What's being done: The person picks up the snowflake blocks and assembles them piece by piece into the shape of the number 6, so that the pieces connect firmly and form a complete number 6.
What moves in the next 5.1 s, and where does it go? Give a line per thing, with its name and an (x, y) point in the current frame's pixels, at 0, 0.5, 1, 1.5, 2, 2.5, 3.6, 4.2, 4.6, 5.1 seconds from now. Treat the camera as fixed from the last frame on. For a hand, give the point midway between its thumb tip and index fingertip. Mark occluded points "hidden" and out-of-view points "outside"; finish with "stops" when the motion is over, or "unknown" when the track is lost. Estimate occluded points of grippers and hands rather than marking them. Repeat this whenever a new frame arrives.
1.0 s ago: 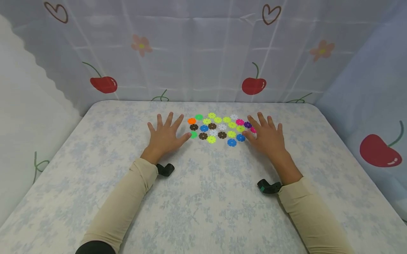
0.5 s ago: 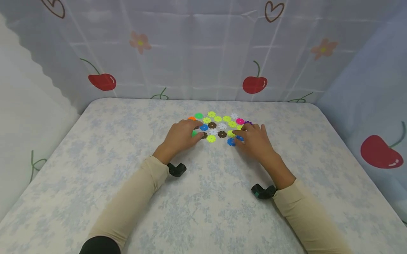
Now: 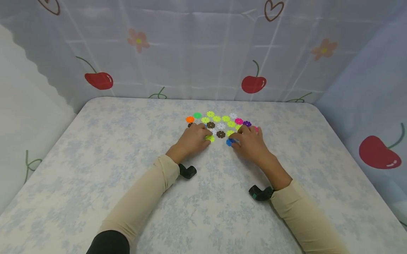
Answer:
yellow snowflake block: (211, 138) (210, 141) (209, 142) (214, 142) (216, 142) (215, 144) (212, 147) (211, 149) (211, 150) (211, 153)
blue snowflake block: (230, 143) (231, 143) (231, 143) (227, 144) (222, 141) (220, 142) (216, 141) (217, 145) (218, 147) (218, 148)
white snowflake block: hidden hidden hidden hidden hidden hidden (251, 134) (250, 140) (231, 145) (225, 147)
left hand: (213, 139) (212, 140) (210, 143) (214, 142) (216, 141) (216, 142) (214, 143) (215, 144) stops
right hand: (232, 142) (233, 143) (233, 143) (229, 143) (226, 142) (224, 144) (252, 133) (253, 137) (235, 144) (229, 145)

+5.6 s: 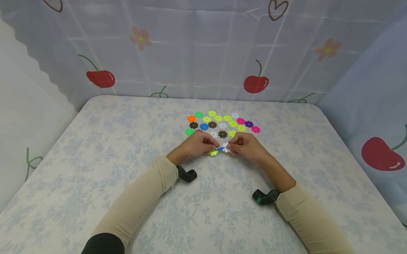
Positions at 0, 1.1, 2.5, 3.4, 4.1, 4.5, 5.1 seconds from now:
yellow snowflake block: (214, 152) (212, 157) (211, 157) (210, 158) stops
blue snowflake block: (221, 149) (217, 152) (216, 151) stops
right hand: (230, 147) (226, 144) (235, 144) (231, 148) (229, 149) (230, 148) (241, 141)

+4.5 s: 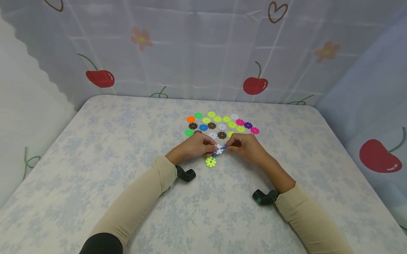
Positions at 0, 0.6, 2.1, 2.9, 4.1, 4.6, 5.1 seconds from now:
yellow snowflake block: (230, 134) (236, 137) (230, 148) (230, 148) (222, 147) stops
pink snowflake block: (255, 131) (255, 131) (255, 131) (255, 131) (256, 136) (254, 140) (231, 148)
right hand: (229, 148) (240, 142) (234, 147) (233, 147) (260, 138) (257, 140) (235, 149)

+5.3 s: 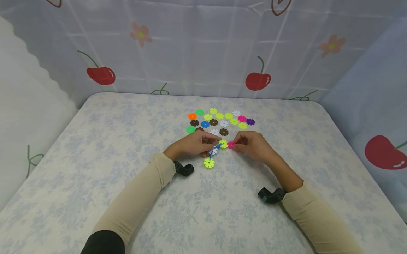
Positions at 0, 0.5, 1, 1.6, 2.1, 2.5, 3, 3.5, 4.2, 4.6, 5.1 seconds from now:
yellow snowflake block: (209, 163) (209, 164) (209, 164) (215, 169) (216, 170) (215, 170) (216, 171) (216, 172) (217, 173) stops
blue snowflake block: (211, 156) (211, 157) (211, 157) (214, 162) (214, 163) (213, 163) (214, 163) (214, 165) (214, 165) stops
white snowflake block: (214, 151) (213, 152) (213, 152) (213, 155) (212, 156) (211, 156) (212, 157) (212, 158) (211, 158) (210, 160) (210, 162)
blue snowflake block: (218, 146) (217, 147) (218, 147) (217, 149) (215, 151) (215, 150) (216, 151) (215, 152) (214, 153) (213, 154) (212, 156)
yellow snowflake block: (223, 144) (223, 145) (223, 144) (221, 145) (220, 146) (220, 146) (221, 147) (219, 148) (218, 147) (217, 149) (216, 151)
pink snowflake block: (231, 145) (230, 145) (230, 144) (228, 144) (226, 144) (227, 144) (228, 145) (226, 146) (224, 146) (222, 146) (220, 146)
yellow snowflake block: (243, 126) (243, 126) (243, 126) (243, 126) (247, 134) (250, 136) (235, 144) (233, 145) (230, 144) (228, 144) (225, 145)
right hand: (234, 147) (234, 148) (232, 148) (237, 139) (252, 137) (252, 136) (239, 144) (237, 145) (234, 143) (235, 135) (231, 135)

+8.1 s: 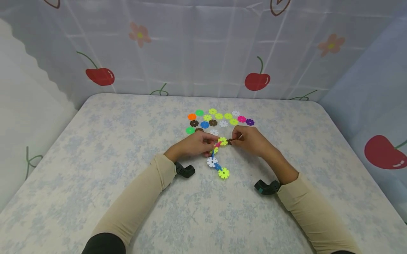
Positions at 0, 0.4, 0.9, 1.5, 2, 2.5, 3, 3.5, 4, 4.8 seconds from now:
purple snowflake block: (250, 122) (250, 122) (250, 122) (250, 122) (254, 131) (244, 139) (234, 141) (233, 142) stops
right hand: (234, 142) (232, 142) (231, 143) (251, 126) (258, 131) (247, 137) (237, 139) (235, 141) stops

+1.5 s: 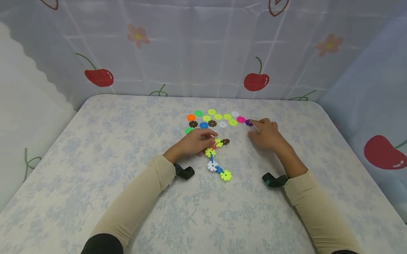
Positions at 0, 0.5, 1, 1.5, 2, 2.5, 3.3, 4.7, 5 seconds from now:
purple snowflake block: (249, 123) (254, 132) (243, 140) (233, 142) (232, 143) (231, 144) stops
pink snowflake block: (241, 120) (241, 120) (241, 120) (241, 120) (241, 120) (241, 120) (241, 120) (245, 129) (246, 131)
right hand: (251, 127) (257, 132) (246, 137) (236, 140) (234, 141) (233, 142) (231, 142) (249, 130) (249, 131)

